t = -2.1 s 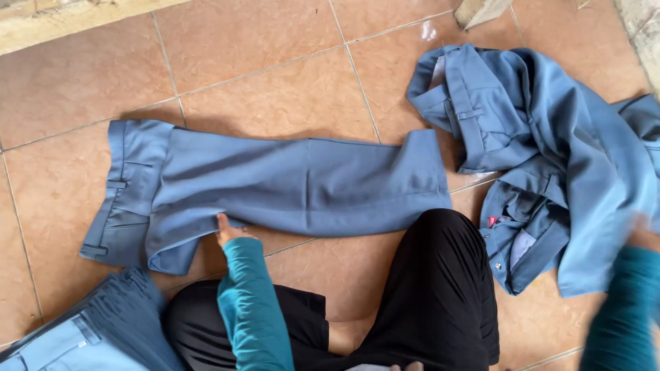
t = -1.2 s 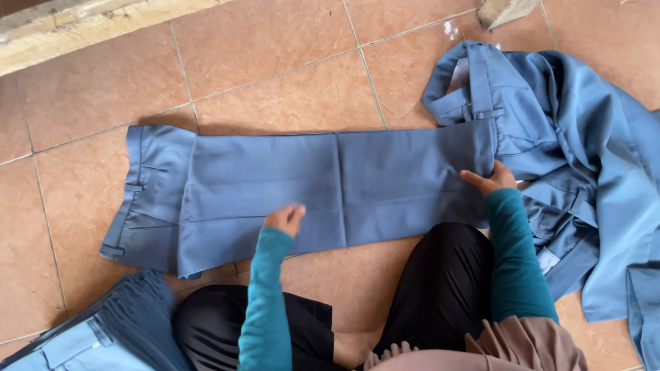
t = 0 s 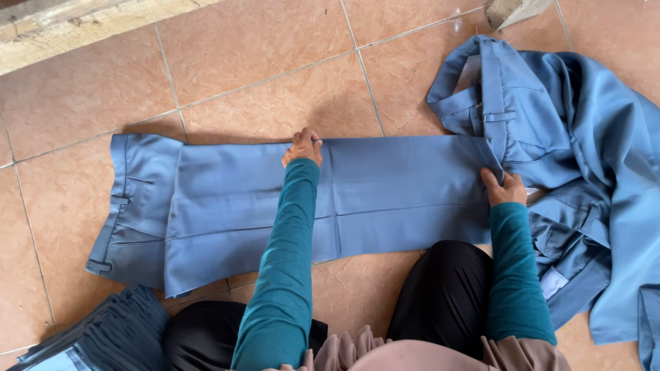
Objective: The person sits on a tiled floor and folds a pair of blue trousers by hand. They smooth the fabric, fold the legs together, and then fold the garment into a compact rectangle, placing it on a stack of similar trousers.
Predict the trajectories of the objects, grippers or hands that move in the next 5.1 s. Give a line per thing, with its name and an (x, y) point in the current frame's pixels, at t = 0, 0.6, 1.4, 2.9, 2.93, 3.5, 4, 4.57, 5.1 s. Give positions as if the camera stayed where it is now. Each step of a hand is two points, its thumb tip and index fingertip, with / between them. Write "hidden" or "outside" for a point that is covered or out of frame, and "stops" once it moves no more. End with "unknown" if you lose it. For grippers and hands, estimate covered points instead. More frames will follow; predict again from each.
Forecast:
blue trousers: (299, 203) (286, 206) (299, 203) (242, 213) (241, 213) (241, 213) (241, 213) (241, 213) (253, 206)
left hand: (320, 143)/(315, 142) (319, 142)/(314, 142) (336, 201)/(336, 189) (277, 224)/(260, 204) (283, 221)/(268, 203) (281, 216)/(263, 197) (280, 216)/(263, 198) (281, 217)/(263, 199) (282, 233)/(262, 219)
right hand: (478, 171)/(489, 176) (465, 187)/(473, 183) (481, 188)/(482, 180) (323, 218)/(321, 203) (314, 219)/(310, 204) (356, 184)/(376, 160) (363, 173)/(384, 151) (356, 224)/(370, 202) (397, 213)/(412, 204)

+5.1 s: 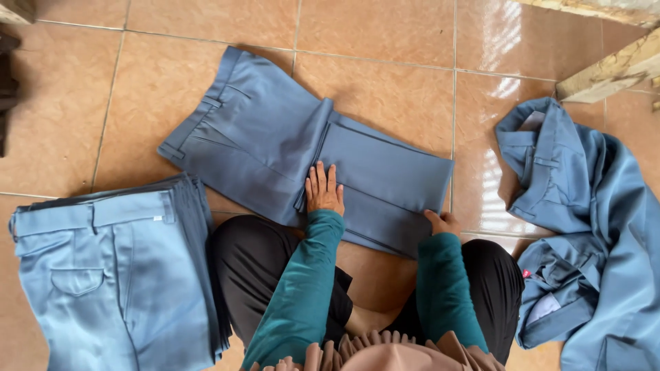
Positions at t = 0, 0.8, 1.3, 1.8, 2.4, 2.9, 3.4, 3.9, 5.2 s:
blue trousers: (309, 160) (352, 174) (363, 183) (391, 186) (362, 179) (354, 183) (368, 188) (369, 179) (369, 179)
left hand: (342, 185)/(333, 165) (360, 194)/(355, 177) (365, 202)/(374, 186) (423, 217)/(421, 203) (324, 167)/(304, 174) (298, 176)/(279, 174) (307, 202)/(293, 180) (367, 197)/(367, 175) (377, 176)/(369, 153)
right hand: (428, 212)/(440, 212) (472, 232)/(479, 234) (492, 240)/(503, 237) (449, 212)/(471, 212) (375, 199)/(375, 197) (418, 207)/(425, 204) (433, 199)/(445, 189) (373, 196)/(379, 177) (398, 167)/(414, 144)

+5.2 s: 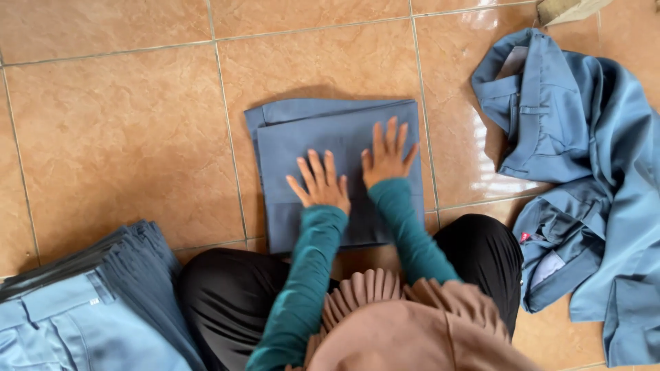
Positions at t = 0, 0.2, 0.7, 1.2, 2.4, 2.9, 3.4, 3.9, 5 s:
blue trousers: (338, 170) (338, 170) (338, 170) (342, 171) (326, 159) (332, 163) (336, 171) stops
left hand: (343, 175)/(327, 153) (345, 201)/(336, 179) (291, 208)/(266, 194) (300, 209)/(264, 203) (360, 225)/(361, 243) (308, 218)/(285, 218) (337, 238)/(317, 222) (351, 207)/(340, 182) (327, 192)/(324, 168)
right hand: (367, 154)/(378, 126) (360, 196)/(374, 173) (380, 204)/(397, 181) (350, 269)/(361, 222) (363, 198)/(369, 194) (388, 205)/(385, 208) (394, 206)/(403, 187) (366, 206)/(374, 183) (366, 209)/(374, 184)

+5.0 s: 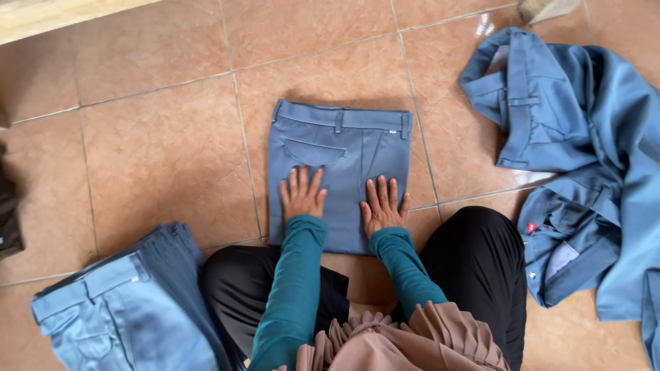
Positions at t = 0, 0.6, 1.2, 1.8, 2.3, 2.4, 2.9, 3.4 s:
blue trousers: (338, 175) (349, 180) (348, 180) (274, 204) outside (113, 370) outside outside
left hand: (326, 192)/(322, 170) (308, 177)/(275, 174) (300, 175)/(288, 179) (212, 190)/(202, 182) outside (75, 369)/outside (85, 367)/outside (115, 303)/(82, 299)
right hand: (362, 205)/(369, 183) (393, 177)/(415, 159) (386, 166)/(403, 164) (325, 176)/(339, 167) (152, 316)/(167, 283) (163, 313)/(176, 285) (154, 308)/(157, 278) (104, 292)/(84, 277)

